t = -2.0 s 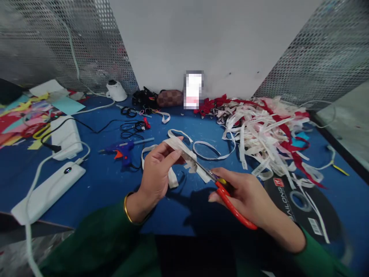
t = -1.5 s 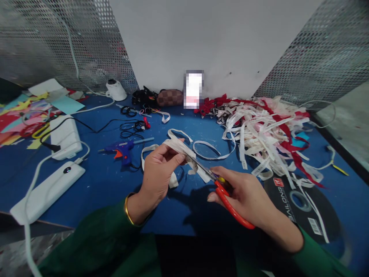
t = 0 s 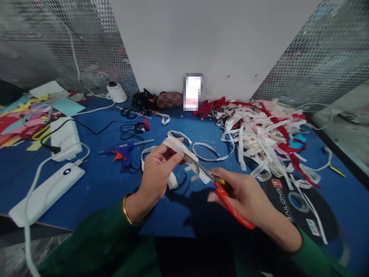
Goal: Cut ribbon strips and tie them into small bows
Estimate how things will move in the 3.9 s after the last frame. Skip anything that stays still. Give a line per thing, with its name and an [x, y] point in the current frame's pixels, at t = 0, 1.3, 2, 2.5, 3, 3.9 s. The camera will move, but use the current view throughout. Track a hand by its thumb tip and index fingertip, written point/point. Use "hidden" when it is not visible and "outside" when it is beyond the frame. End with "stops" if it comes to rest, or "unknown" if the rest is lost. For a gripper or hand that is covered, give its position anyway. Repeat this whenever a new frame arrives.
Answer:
left hand: [185, 152]/[183, 140] [184, 152]/[183, 140] [190, 158]/[188, 142] [184, 151]/[183, 140] [192, 159]/[189, 144] [192, 158]/[188, 142]

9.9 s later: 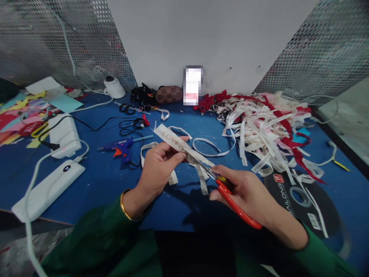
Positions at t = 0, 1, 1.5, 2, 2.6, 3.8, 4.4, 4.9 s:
white ribbon with printed lettering: [186, 150] [187, 153] [187, 151] [188, 153] [189, 154] [191, 157] stops

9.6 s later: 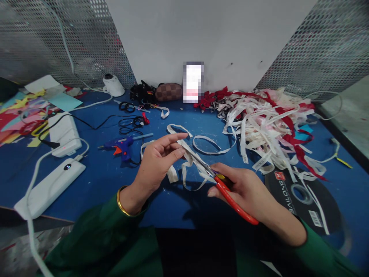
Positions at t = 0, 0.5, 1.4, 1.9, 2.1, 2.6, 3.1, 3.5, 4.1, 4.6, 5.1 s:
red and yellow handled scissors: [220, 181] [220, 182] [218, 185] [228, 182] [218, 196] [216, 194] [219, 184] [220, 185] [225, 184] [228, 167] [224, 153]
white ribbon with printed lettering: [194, 159] [195, 161] [195, 176] [196, 192] [195, 198] [196, 194] [191, 192] [195, 191] [195, 196] stops
left hand: [186, 150]/[187, 135] [190, 154]/[191, 136] [192, 157]/[195, 142] [199, 166]/[201, 150] [204, 173]/[205, 151] [205, 163]/[200, 161] [188, 147]/[189, 150] [191, 153]/[192, 156] [191, 151]/[193, 153] [182, 142]/[184, 145] [186, 145]/[187, 149]
right hand: [206, 191]/[210, 180] [205, 196]/[209, 180] [210, 191]/[208, 178] [210, 175]/[216, 153] [202, 186]/[206, 163] [200, 182]/[205, 162] [206, 179]/[211, 160] [207, 178]/[211, 161] [210, 172]/[216, 161] [223, 163]/[228, 150] [223, 152]/[229, 136]

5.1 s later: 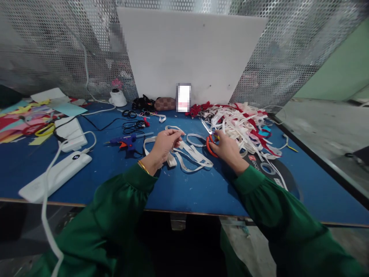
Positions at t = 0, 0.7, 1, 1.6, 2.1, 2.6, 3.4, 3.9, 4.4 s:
red and yellow handled scissors: [211, 139] [218, 138] [223, 140] [226, 155] stops
white ribbon with printed lettering: [193, 157] [193, 157] [193, 157] [193, 157] [192, 159] [221, 133] hidden hidden hidden
long white ribbon strips: [171, 160] [171, 160] [171, 160] [171, 160] [171, 160] [171, 160] [171, 160] [167, 146] [207, 115]
left hand: [183, 131]/[184, 135] [182, 132]/[184, 135] [177, 128]/[179, 130] [180, 130]/[181, 132] [172, 124]/[174, 124] [173, 127]/[173, 127] [160, 120]/[160, 120] [159, 119]/[159, 120] [164, 120]/[164, 121]
right hand: [211, 142]/[214, 131] [213, 140]/[217, 134] [222, 142]/[225, 136] [188, 170]/[196, 160] [198, 165]/[199, 166] [230, 122]/[232, 125] [173, 150]/[179, 127] [174, 137]/[173, 136] [236, 99]/[245, 100]

